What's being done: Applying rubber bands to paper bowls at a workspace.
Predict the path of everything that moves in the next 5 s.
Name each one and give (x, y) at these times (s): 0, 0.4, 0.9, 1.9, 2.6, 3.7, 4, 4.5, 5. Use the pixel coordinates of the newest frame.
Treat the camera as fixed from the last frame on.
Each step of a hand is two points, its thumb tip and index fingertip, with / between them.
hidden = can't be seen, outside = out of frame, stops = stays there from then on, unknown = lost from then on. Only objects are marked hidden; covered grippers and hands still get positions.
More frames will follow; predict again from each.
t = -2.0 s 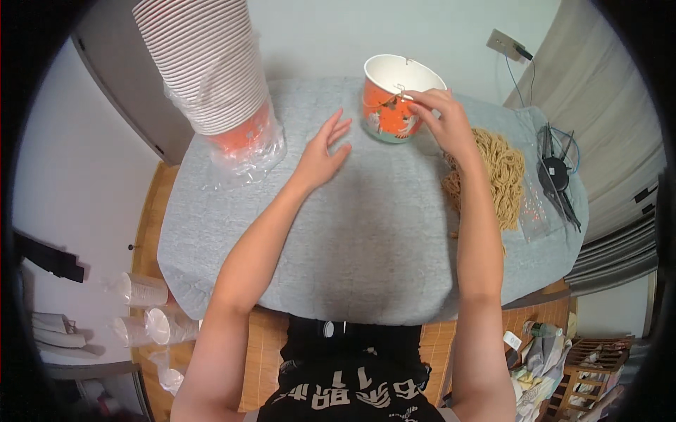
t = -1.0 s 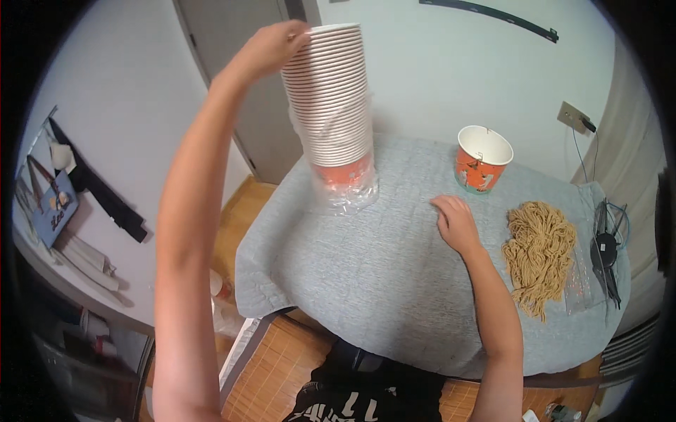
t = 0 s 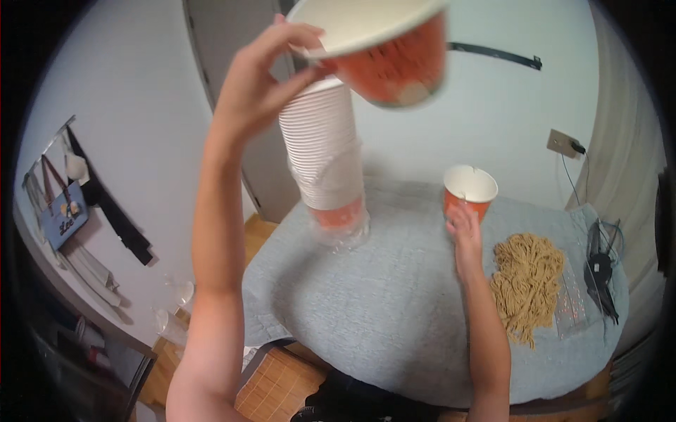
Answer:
orange Halloween paper bucket: (378, 46) (426, 214) (402, 227) stops
left hand: (317, 74)/(314, 55) (385, 217)/(385, 196) (385, 222)/(373, 199) (387, 227)/(386, 217) (387, 236)/(388, 225) (381, 233)/(383, 227) stops
right hand: (460, 220)/(457, 203) (450, 253)/(463, 206) (403, 270)/(439, 225) stops

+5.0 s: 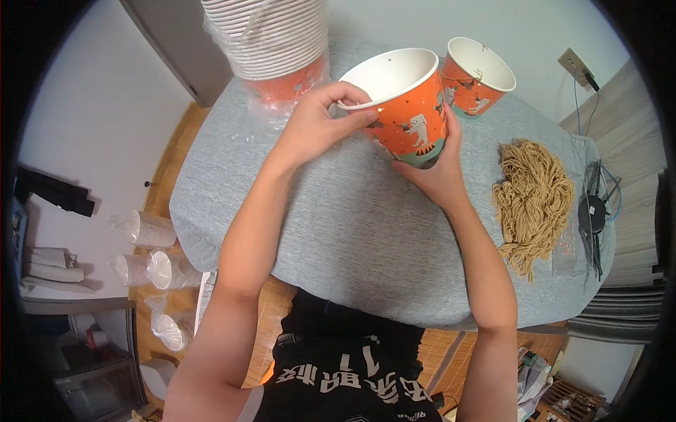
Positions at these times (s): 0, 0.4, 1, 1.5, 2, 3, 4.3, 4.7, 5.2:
piece of tan string: hidden hidden hidden hidden hidden (553, 196) (410, 198) (418, 173) (362, 151)
left hand: (372, 115)/(372, 110) (358, 89)/(360, 86) (407, 169)/(405, 157) (405, 163)/(404, 150) (400, 144)/(402, 138) (399, 143)/(402, 135) (420, 201)/(425, 161) (398, 171)/(394, 170) (331, 133)/(324, 139)
right hand: (397, 165)/(447, 105) (391, 169)/(441, 109) (422, 168)/(418, 154) (454, 164)/(453, 157) (589, 234)/(589, 232) (553, 201)/(554, 196) (420, 187)/(419, 177) (434, 173)/(429, 163) (427, 176)/(425, 173)

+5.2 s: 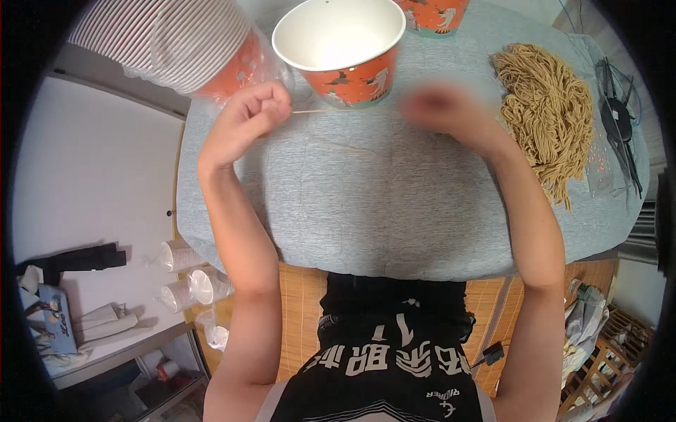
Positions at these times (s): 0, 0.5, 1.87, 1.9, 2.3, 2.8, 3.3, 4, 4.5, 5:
orange Halloween paper bucket: (342, 50) (342, 50) (342, 50) (342, 50) (342, 50) (342, 50) (342, 50) (344, 35) (350, 33) (350, 33)
piece of tan string: (322, 112) (326, 129) (352, 113) (353, 113) (360, 119) (361, 123) (361, 120) (345, 101) (331, 84) (330, 80)
left hand: (280, 108)/(276, 117) (264, 94)/(259, 93) (377, 113)/(374, 103) (376, 112)/(373, 102) (382, 119)/(380, 108) (386, 125)/(385, 112) (383, 121)/(381, 109) (365, 100)/(352, 97) (340, 79)/(331, 77) (338, 72)/(328, 72)
right hand: (408, 113)/(407, 111) (410, 115)/(411, 109) (395, 101)/(397, 118) (395, 100)/(395, 114) (396, 115)/(397, 127) (399, 112)/(411, 143) (395, 111)/(396, 120) (385, 56)/(381, 42) (353, 35)/(357, 38) (349, 42)/(348, 47)

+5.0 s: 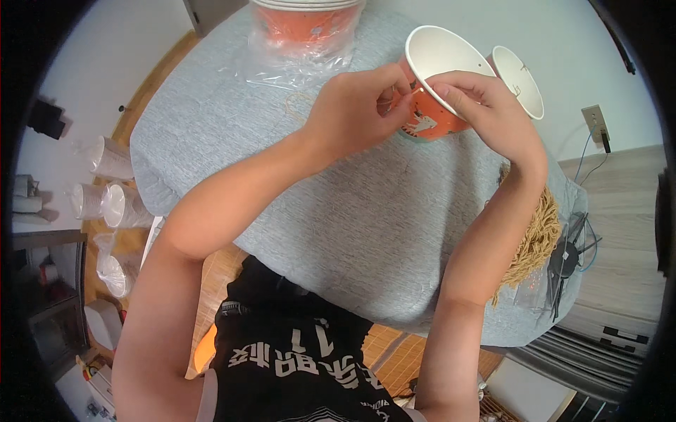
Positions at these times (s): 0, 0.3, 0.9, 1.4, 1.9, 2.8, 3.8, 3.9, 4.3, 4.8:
piece of tan string: (395, 102) (399, 103) (398, 99) (400, 99) (400, 96) (411, 116) (408, 107) (405, 107) (402, 99) (404, 101)
left hand: (408, 102)/(400, 95) (412, 105)/(404, 97) (418, 99)/(410, 92) (418, 98)/(409, 93) (414, 95)/(408, 91) (419, 119)/(415, 117) (406, 101)/(401, 99) (402, 102)/(398, 100) (398, 94)/(393, 93) (404, 92)/(400, 98)
right hand: (441, 90)/(429, 89) (439, 88)/(428, 88) (434, 87)/(427, 93) (433, 86)/(426, 92) (436, 88)/(427, 89) (433, 116)/(442, 127) (424, 112)/(411, 119) (422, 109)/(410, 118) (414, 112)/(400, 109) (408, 112)/(390, 105)

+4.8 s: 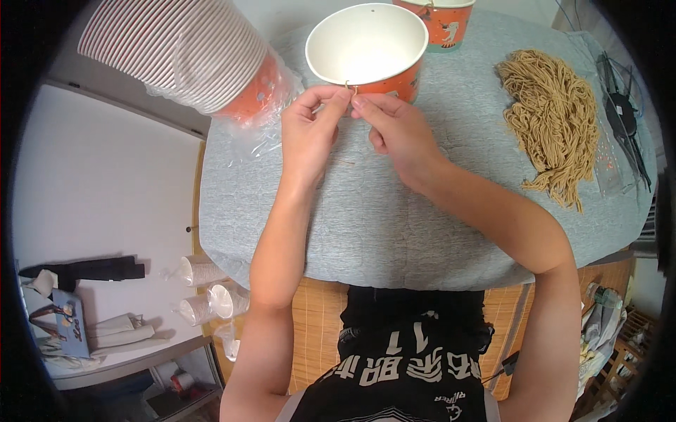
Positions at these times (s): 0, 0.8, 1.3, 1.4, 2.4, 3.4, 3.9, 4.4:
orange Halloween paper bucket: (368, 55) (370, 61) (355, 61) (363, 64) (385, 64) (389, 64) (390, 64) (385, 72)
left hand: (343, 89)/(348, 94) (343, 88)/(346, 87) (348, 93)/(346, 90) (348, 93)/(348, 89) (360, 111)/(352, 101) (360, 101)/(354, 98) (358, 96)/(357, 94) (352, 93)/(351, 93)
right hand: (360, 99)/(349, 104) (369, 98)/(369, 89) (363, 92)/(360, 82) (363, 93)/(359, 82) (361, 93)/(367, 86) (374, 99)/(360, 86) (374, 92)/(369, 84) (358, 86)/(360, 88)

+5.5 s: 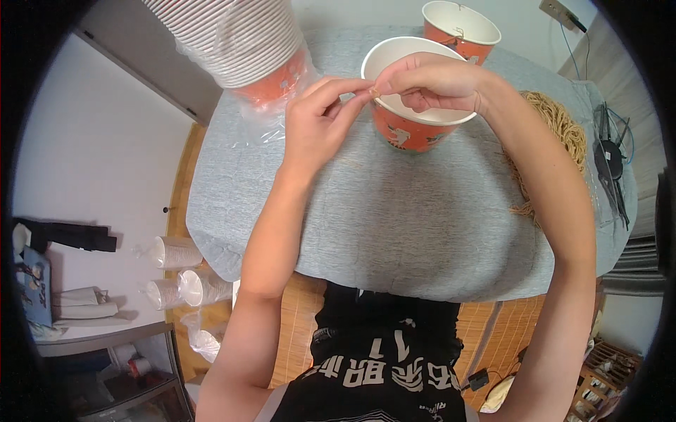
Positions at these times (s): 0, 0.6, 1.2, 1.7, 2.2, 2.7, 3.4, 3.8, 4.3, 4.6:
piece of tan string: (373, 93) (361, 93) (349, 98) (345, 97) (351, 97) (355, 100) (350, 106) (359, 101) (363, 90) (365, 90)
left hand: (365, 97)/(366, 87) (361, 97)/(357, 91) (345, 89)/(346, 93) (341, 94)/(341, 84) (346, 95)/(342, 90) (350, 98)/(347, 96) (332, 105)/(330, 110) (347, 92)/(347, 97) (361, 74)/(357, 82) (361, 70)/(356, 80)
right hand: (379, 87)/(372, 96) (388, 101)/(376, 92) (391, 124)/(395, 121) (362, 102)/(364, 98) (359, 102)/(366, 98) (369, 104)/(373, 102) (386, 122)/(389, 116) (393, 117)/(394, 110) (384, 109)/(390, 109) (402, 101)/(401, 96)

